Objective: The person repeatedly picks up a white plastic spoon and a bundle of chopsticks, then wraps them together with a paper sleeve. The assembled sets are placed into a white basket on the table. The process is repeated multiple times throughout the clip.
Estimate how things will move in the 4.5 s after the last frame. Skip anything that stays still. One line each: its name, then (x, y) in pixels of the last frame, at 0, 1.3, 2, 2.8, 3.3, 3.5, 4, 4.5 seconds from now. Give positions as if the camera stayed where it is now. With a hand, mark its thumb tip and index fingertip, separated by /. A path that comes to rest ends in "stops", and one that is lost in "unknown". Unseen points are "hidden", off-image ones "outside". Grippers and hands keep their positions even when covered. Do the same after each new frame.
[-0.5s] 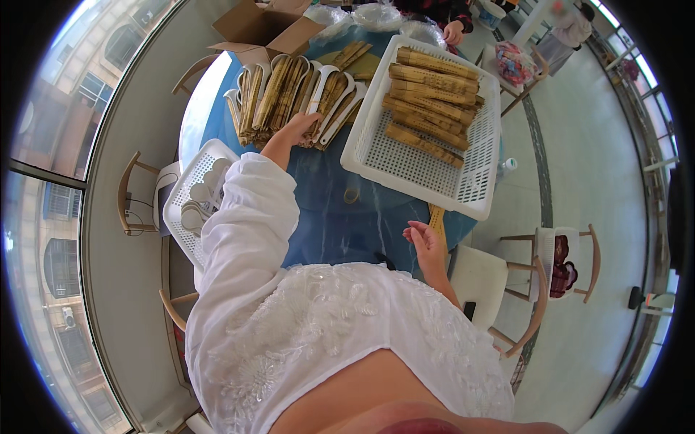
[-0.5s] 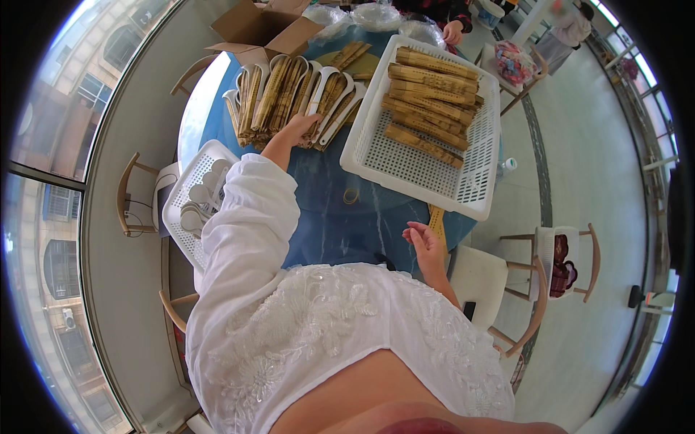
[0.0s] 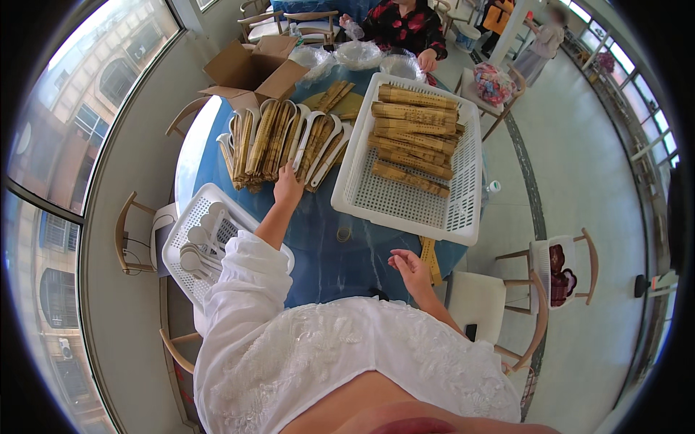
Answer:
left hand: (304, 179)/(291, 159) (239, 262)/(225, 259) (239, 268)/(230, 265) (240, 271)/(232, 271) (241, 273)/(236, 271) (240, 268)/(235, 269) (242, 260)/(235, 268) (227, 254)/(231, 257)
right hand: (397, 257)/(392, 253) (385, 261)/(379, 255) (414, 192)/(418, 180) (418, 186)/(416, 169) (421, 191)/(423, 172) (417, 194)/(419, 175) (415, 200)/(418, 180) (419, 176)/(419, 159)

